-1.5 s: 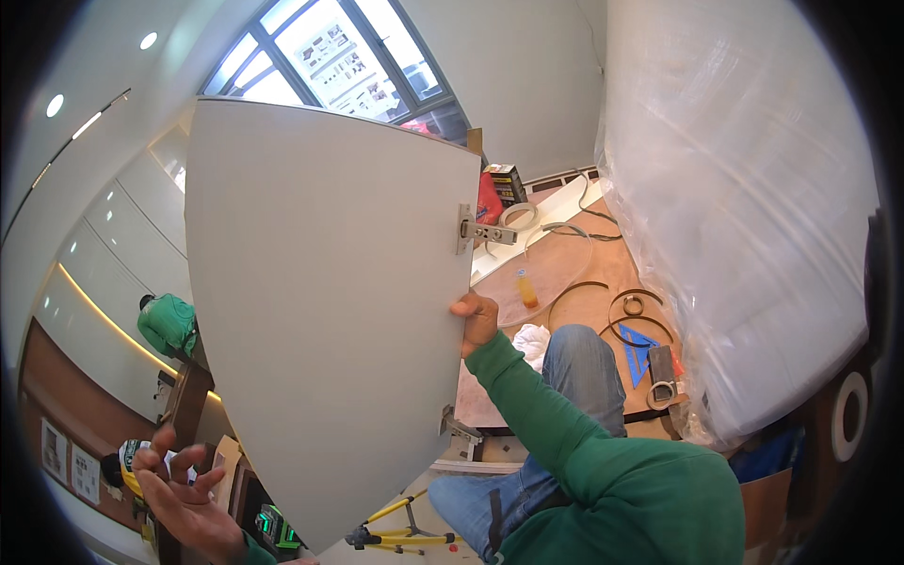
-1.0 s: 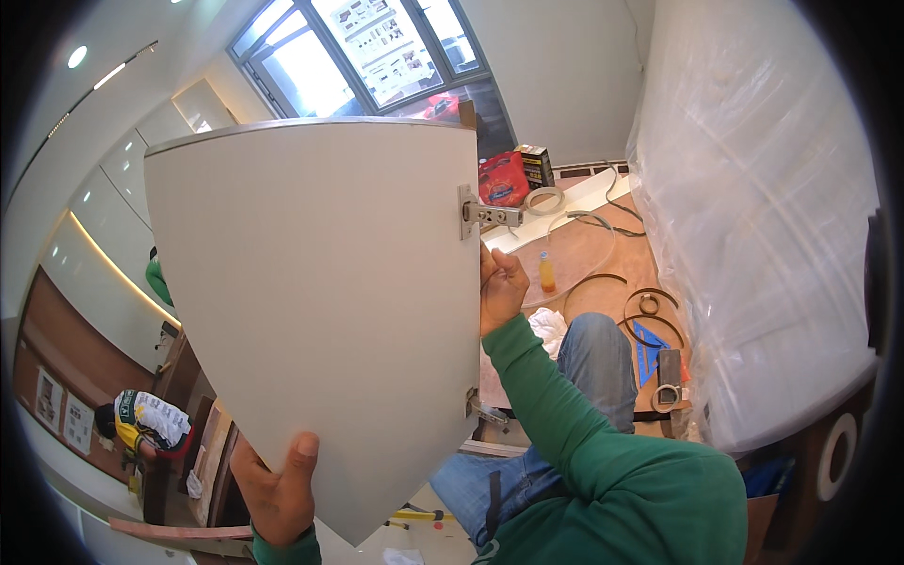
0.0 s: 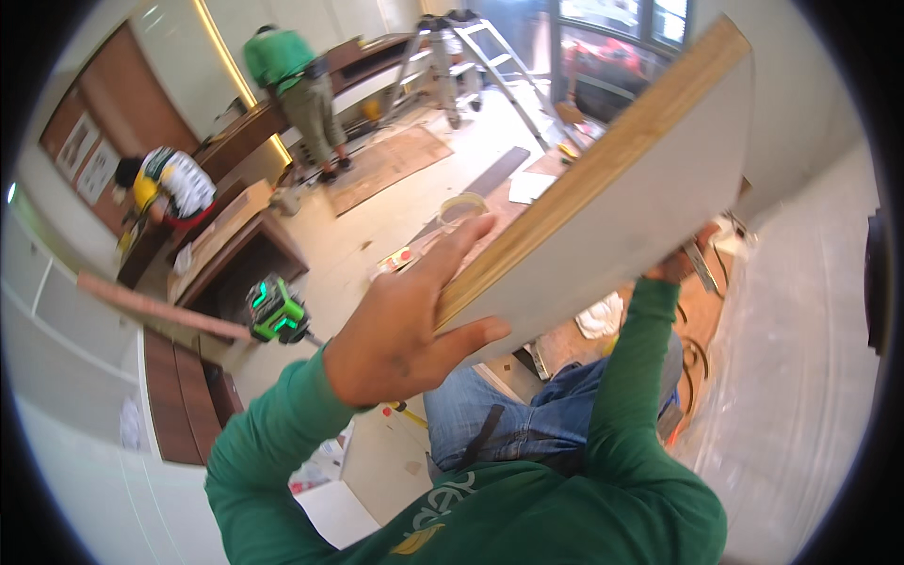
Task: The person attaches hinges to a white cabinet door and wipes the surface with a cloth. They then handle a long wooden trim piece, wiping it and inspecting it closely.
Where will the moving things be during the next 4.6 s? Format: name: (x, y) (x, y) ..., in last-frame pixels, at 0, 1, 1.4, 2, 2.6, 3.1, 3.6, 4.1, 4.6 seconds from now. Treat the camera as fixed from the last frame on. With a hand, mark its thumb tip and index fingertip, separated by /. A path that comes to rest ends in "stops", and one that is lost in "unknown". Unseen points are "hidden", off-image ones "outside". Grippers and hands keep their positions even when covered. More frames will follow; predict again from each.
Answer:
white and brown hinged cabinet door: (614, 212) (501, 178) (436, 156) (479, 242) (513, 314) (527, 316) (527, 299) (533, 285) (522, 292)
left hand: (502, 334)/(481, 222) (356, 386)/(362, 347) (291, 369)/(290, 327) (363, 320)/(333, 294) (450, 328)/(437, 317) (469, 325)/(462, 312) (476, 330)/(465, 314) (469, 338)/(448, 313) (343, 351)/(394, 327)
right hand: (712, 223)/(691, 195) (702, 211)/(670, 175) (679, 190)/(602, 166) (594, 253)/(547, 239) (581, 300)/(551, 299) (581, 290)/(560, 298) (593, 297)/(581, 314) (499, 319)/(481, 279) (484, 329)/(466, 287)

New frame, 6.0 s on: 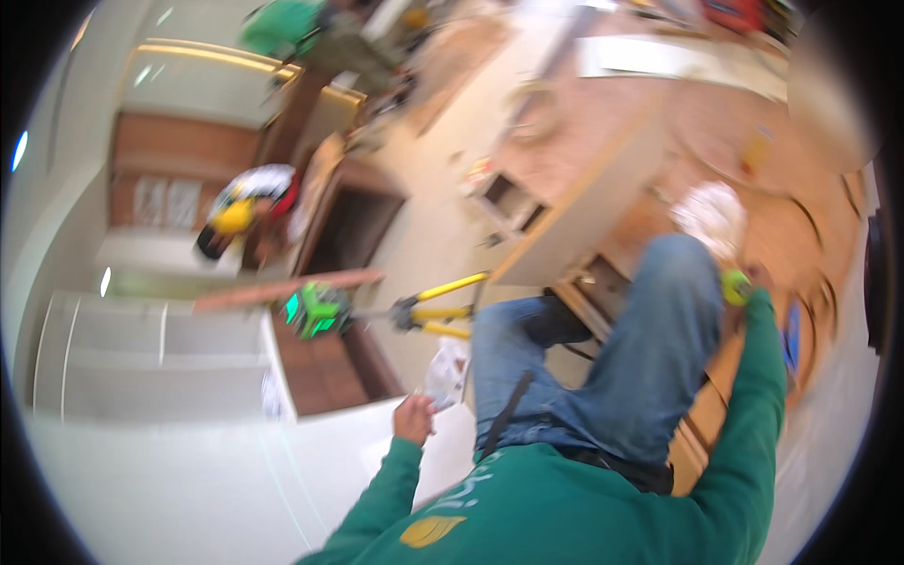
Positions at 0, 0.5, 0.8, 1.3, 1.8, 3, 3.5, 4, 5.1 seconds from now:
long brown wood trim strip: (785, 201) (785, 201) (785, 201) (784, 195) (847, 224) (527, 448) (399, 419) (389, 357) (589, 237)
left hand: (425, 395)/(434, 401) (461, 399)/(460, 405) (452, 411)/(452, 419) (450, 395)/(453, 406) (443, 367)/(450, 375) (352, 447)/(331, 363) (342, 413)/(350, 380) (239, 382)/(238, 358) (474, 315)/(482, 312)
right hand: (743, 269)/(754, 269) (762, 262)/(766, 263) (753, 271)/(758, 272) (783, 267)/(786, 265) unknown

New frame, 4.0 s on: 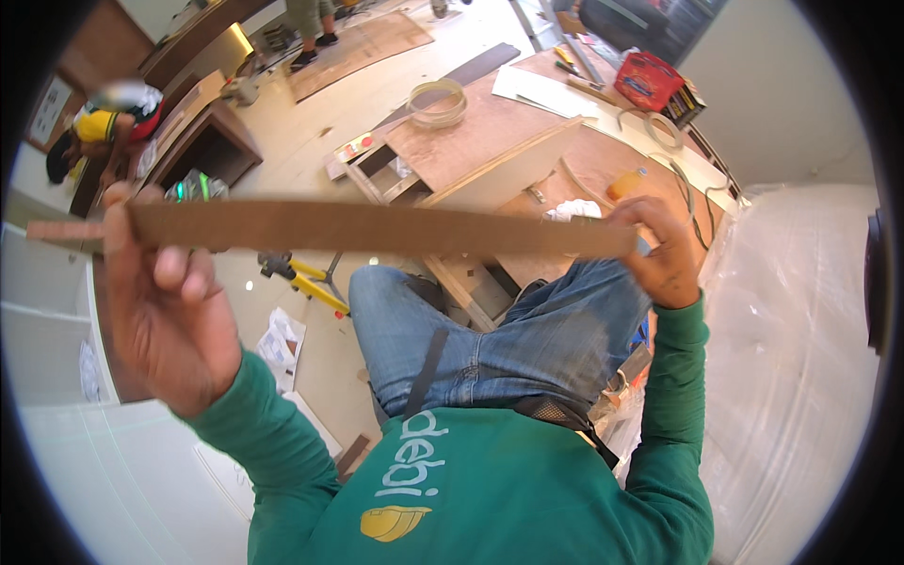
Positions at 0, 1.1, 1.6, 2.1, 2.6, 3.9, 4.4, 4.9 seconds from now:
long brown wood trim strip: (388, 229) (510, 183) (479, 173) (545, 209) (529, 224) (495, 178) (490, 163) (491, 150)
left hand: (115, 233)/(126, 188) (388, 250)/(388, 252) (418, 265)/(416, 270) (444, 295)/(439, 299) (439, 301)/(436, 305) (393, 235)/(389, 240) (380, 216)/(375, 223) (376, 210)/(371, 218)
right hand: (620, 239)/(618, 223) (632, 129)/(635, 121) (627, 132)/(624, 129) (651, 158)/(648, 158) (645, 155)/(645, 156) (627, 126)/(620, 123) (628, 124)/(622, 120) (614, 117)/(613, 116)

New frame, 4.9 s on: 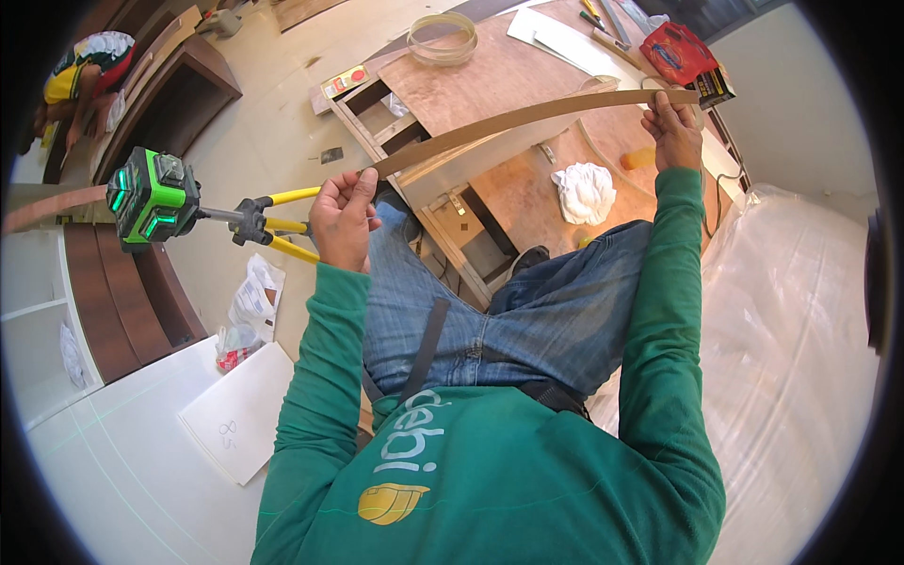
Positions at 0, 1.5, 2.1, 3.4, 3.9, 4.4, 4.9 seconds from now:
long brown wood trim strip: (523, 114) (547, 90) (559, 231) (549, 182) (498, 113) (508, 112) (515, 114)
left hand: (370, 172)/(363, 179) (334, 155)/(330, 151) (412, 258)/(404, 252) (407, 230)/(377, 213) (332, 189)/(326, 183) (355, 162)/(349, 163) (387, 173)/(381, 179)
right hand: (662, 98)/(659, 94) (697, 87)/(689, 83) (721, 142)/(710, 131) (711, 120)/(707, 114) (673, 86)/(663, 78) (670, 91)/(667, 95) (626, 75)/(626, 84)

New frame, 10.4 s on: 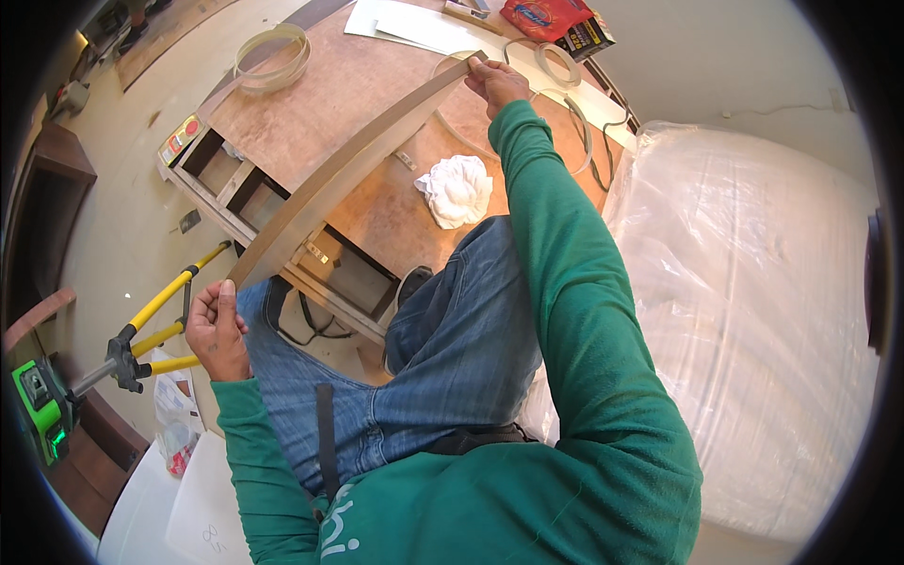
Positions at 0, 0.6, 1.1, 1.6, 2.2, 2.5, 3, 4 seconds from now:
long brown wood trim strip: (349, 148) (348, 149) (349, 150) (341, 166) (339, 171) (346, 164) (344, 167) (338, 162)
left hand: (225, 283)/(226, 286) (225, 283)/(224, 286) (226, 282)/(226, 284) (234, 284)/(231, 279) (262, 277)/(230, 256) (274, 255)/(262, 242) (270, 256)/(265, 251) (276, 260)/(266, 254)
right hand: (472, 59)/(474, 63) (472, 60)/(474, 64) (474, 59)/(476, 63) (478, 62)/(478, 65) (482, 62)/(482, 65) (479, 60)/(478, 66) (479, 60)/(480, 64) (489, 64)/(502, 66)

